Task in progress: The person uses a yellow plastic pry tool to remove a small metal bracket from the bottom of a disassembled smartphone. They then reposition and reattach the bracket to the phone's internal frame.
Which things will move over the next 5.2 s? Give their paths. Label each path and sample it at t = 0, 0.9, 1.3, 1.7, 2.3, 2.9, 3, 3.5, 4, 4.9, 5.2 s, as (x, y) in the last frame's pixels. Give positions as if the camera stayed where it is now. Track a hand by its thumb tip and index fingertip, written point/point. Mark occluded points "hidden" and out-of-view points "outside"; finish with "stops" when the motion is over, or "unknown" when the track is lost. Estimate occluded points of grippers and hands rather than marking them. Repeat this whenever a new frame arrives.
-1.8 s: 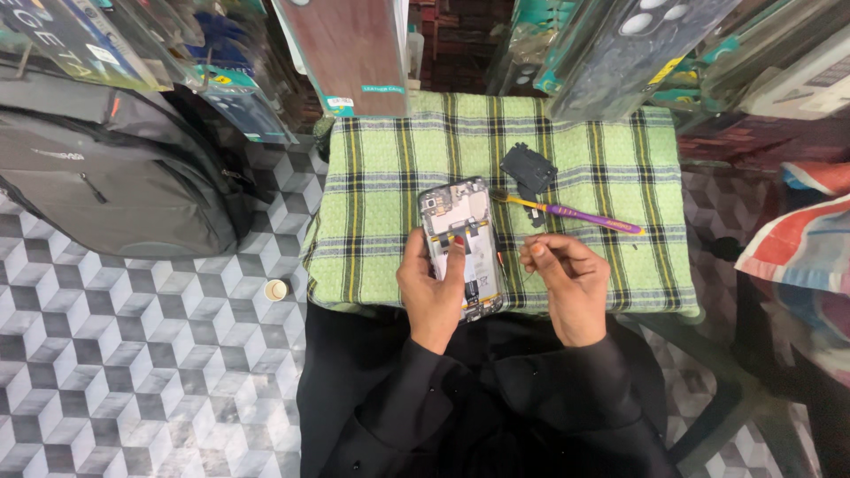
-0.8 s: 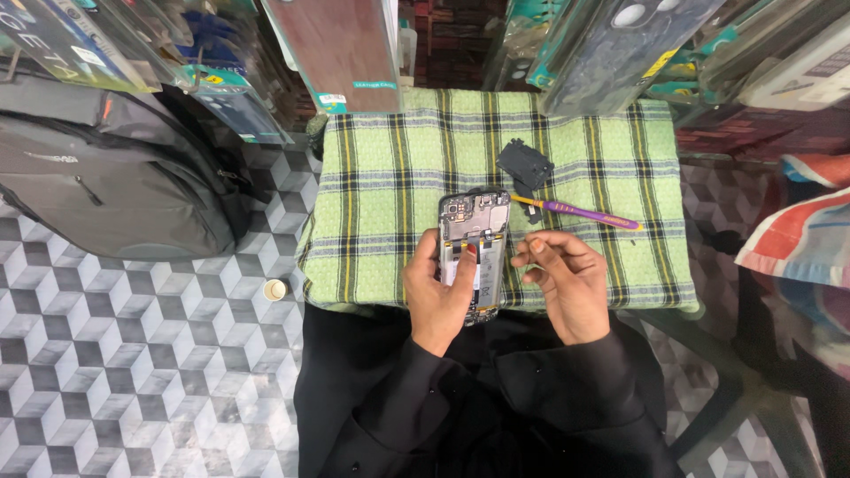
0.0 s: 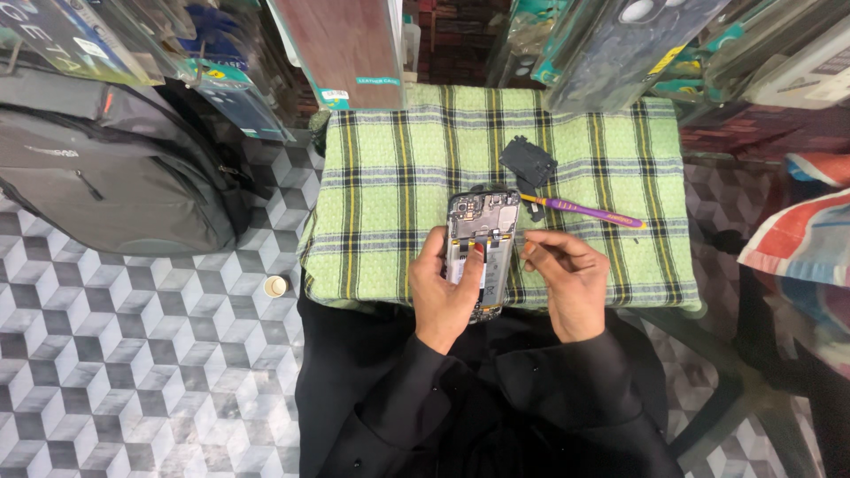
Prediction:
disassembled smartphone: (478, 256) (484, 260) (476, 269) (472, 277) (471, 280) (473, 279) (472, 278) (476, 280) (478, 281) (484, 279) (485, 280)
left hand: (478, 248)/(471, 240) (490, 253)/(477, 247) (497, 254)/(478, 236) (490, 249)/(465, 226) (493, 257)/(461, 222) (492, 258)/(462, 223) (492, 255)/(463, 222) (496, 255)/(465, 223) (498, 255)/(468, 222) (503, 260)/(477, 224) (509, 262)/(479, 226)
right hand: (532, 249)/(530, 234) (525, 262)/(552, 232) (519, 265)/(551, 233) (514, 262)/(543, 239) (516, 261)/(537, 254) (516, 260)/(542, 244) (517, 261)/(544, 243) (522, 264)/(551, 241) stops

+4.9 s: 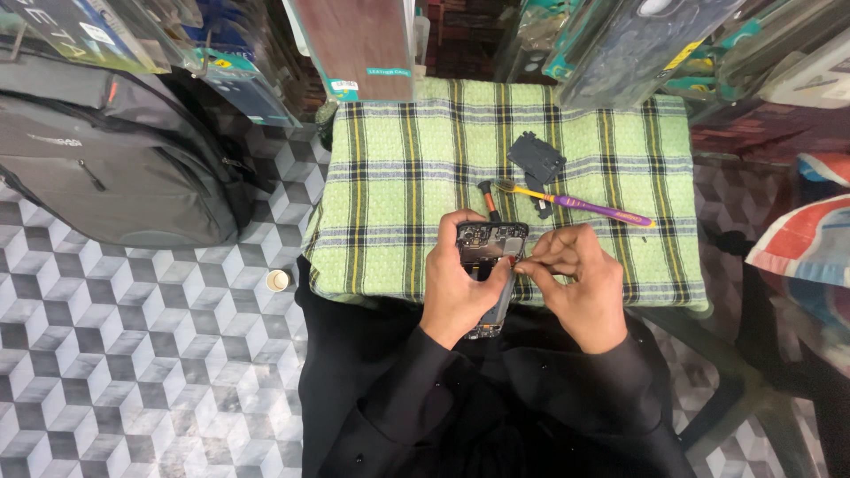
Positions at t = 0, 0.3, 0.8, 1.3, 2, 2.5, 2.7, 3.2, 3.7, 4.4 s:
right hand: (525, 260)/(553, 246) (529, 260)/(552, 243) (526, 265)/(549, 246) (525, 267)/(547, 244) (527, 271)/(533, 262) stops

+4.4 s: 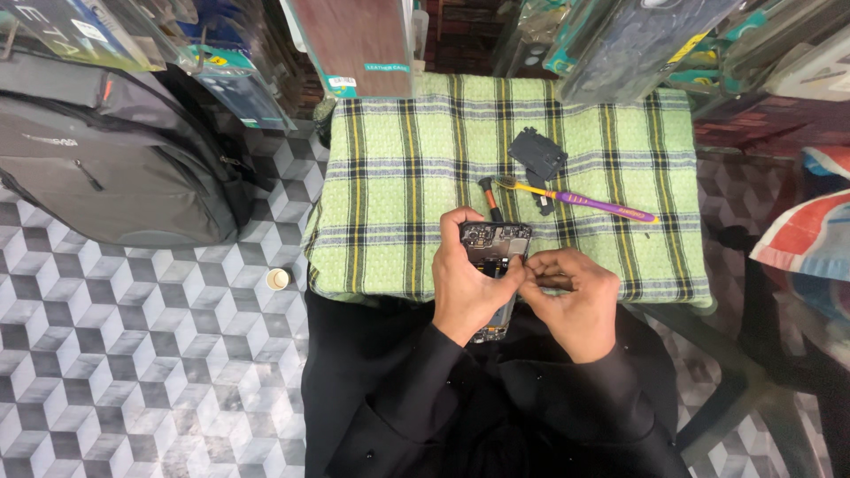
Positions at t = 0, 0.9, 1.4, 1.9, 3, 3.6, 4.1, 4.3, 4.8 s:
disassembled smartphone: (493, 278) (488, 277) (495, 277) (509, 273) (501, 278) (488, 276) (467, 251) (466, 242) (419, 239)
left hand: (518, 258)/(478, 218) (518, 262)/(476, 223) (509, 258)/(485, 218) (521, 265)/(498, 224) (514, 254)/(489, 220) (485, 225)/(473, 207) (422, 206)/(426, 202) (432, 215)/(443, 202) (408, 232)/(402, 201)
right hand: (523, 272)/(533, 260) (525, 266)/(520, 253) (531, 265)/(528, 250) (544, 265)/(541, 253) (539, 260)/(532, 246) (534, 236)/(517, 239) (504, 265)/(493, 250) (496, 255)/(490, 235) (552, 214)/(554, 205)

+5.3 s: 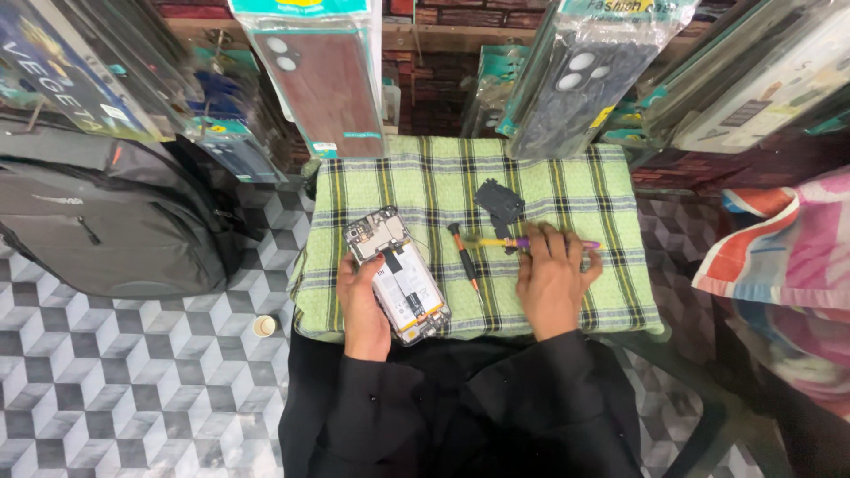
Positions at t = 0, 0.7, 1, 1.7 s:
disassembled smartphone: (397, 275) (393, 255) (401, 252) (402, 251)
purple and yellow toothbrush: (531, 243) (502, 235) (511, 232) (507, 249)
black phone cover plate: (499, 200) (497, 202) (508, 209) (517, 211)
left hand: (376, 259)/(367, 243) (387, 237)/(351, 213) (390, 236)/(357, 206) (424, 300)/(400, 226)
right hand: (526, 257)/(528, 225) (498, 228)/(516, 195) (507, 232)/(522, 213) (501, 247)/(512, 228)

